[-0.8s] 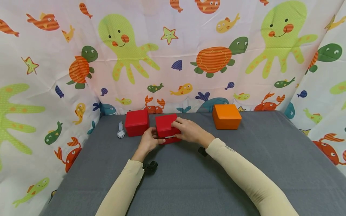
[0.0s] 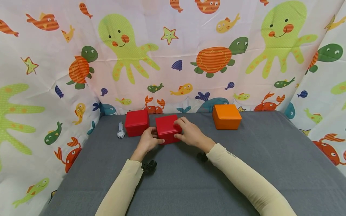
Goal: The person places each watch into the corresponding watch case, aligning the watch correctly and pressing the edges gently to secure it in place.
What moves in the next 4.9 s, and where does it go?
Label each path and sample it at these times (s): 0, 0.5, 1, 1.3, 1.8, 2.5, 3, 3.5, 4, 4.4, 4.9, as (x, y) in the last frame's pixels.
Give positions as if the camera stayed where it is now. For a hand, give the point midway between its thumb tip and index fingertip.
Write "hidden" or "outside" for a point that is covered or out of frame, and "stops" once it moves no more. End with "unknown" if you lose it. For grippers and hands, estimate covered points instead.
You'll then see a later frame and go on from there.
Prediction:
red watch case: (168, 129) (168, 129) (175, 126) (180, 123) (186, 119) stops
left hand: (162, 134) (161, 132) (169, 127) (173, 124) (179, 120) (179, 121) (176, 129) (161, 133) (142, 129) (133, 127) (132, 126)
right hand: (175, 130) (178, 128) (185, 125) (189, 122) (194, 118) (196, 120) (192, 131) (176, 134) (160, 131) (153, 126) (149, 125)

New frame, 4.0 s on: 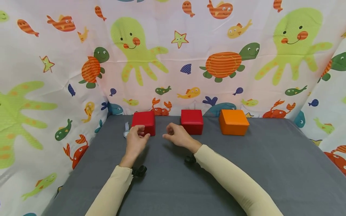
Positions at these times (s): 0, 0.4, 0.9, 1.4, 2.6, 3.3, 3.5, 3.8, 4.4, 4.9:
red watch case: (144, 122) (144, 124) (143, 124) (144, 124) (158, 129) stops
left hand: (149, 130) (139, 128) (139, 126) (138, 126) (152, 134) stops
right hand: (166, 133) (159, 128) (155, 127) (154, 125) (169, 130) (168, 132) (169, 131) (170, 129) (166, 129) (165, 132)

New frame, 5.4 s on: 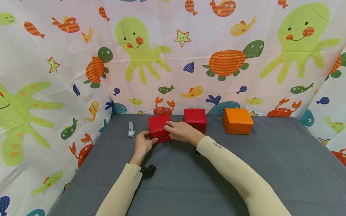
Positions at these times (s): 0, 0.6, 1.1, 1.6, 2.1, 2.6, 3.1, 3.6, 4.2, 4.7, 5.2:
left hand: (156, 135) (155, 135) (156, 135) (156, 135) (156, 136) (156, 136) (156, 136) (150, 133) (141, 131) (136, 132) (134, 133)
right hand: (169, 133) (168, 129) (166, 118) (165, 109) (165, 106) (166, 107) (170, 115) (166, 128) (164, 132) stops

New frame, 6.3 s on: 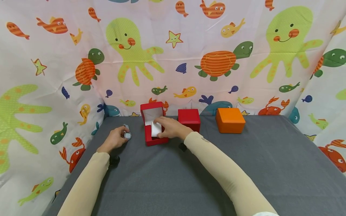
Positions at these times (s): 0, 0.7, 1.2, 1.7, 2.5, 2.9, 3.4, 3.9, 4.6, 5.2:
silver digital wristwatch: (128, 135) (133, 134) (144, 134) (156, 134) (165, 131) (167, 133) (167, 134) (165, 132) (164, 133) (163, 135)
white watch cushion: (156, 129) (159, 131) (162, 133) (168, 134) (175, 134) (176, 134) (175, 133) (173, 133) stops
left hand: (131, 135) (137, 134) (146, 135) (159, 134) (168, 131) (169, 133) (171, 134) stops
right hand: (157, 130) (160, 132) (164, 133) (170, 133) (177, 132) (177, 132) (177, 132) (175, 133) stops

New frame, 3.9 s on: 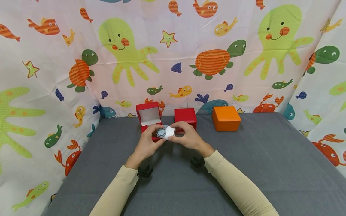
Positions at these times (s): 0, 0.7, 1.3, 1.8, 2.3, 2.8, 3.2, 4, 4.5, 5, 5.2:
silver digital wristwatch: (161, 132) (160, 133) (159, 135) (159, 135) (161, 133) (161, 133) (162, 136) (163, 141) (163, 141) (165, 141) (166, 141)

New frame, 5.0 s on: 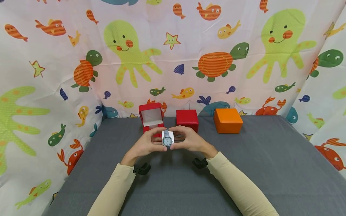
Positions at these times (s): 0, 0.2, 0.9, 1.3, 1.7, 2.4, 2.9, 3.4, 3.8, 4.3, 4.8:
silver digital wristwatch: (167, 141) (168, 141) (169, 138) (168, 138) (167, 136) (166, 136) (167, 137) (164, 136) (156, 130) stops
white watch cushion: (168, 139) (168, 139) (169, 137) (168, 137) (167, 139) (167, 140) (167, 139) (164, 138) (157, 132) stops
left hand: (168, 138) (169, 138) (171, 138) (171, 138) (169, 136) (169, 136) (168, 136) (164, 137) (157, 132) (155, 131) (154, 131)
right hand: (171, 138) (171, 139) (172, 136) (171, 137) (170, 138) (170, 139) (170, 139) (167, 137) (160, 132) (157, 130) (156, 131)

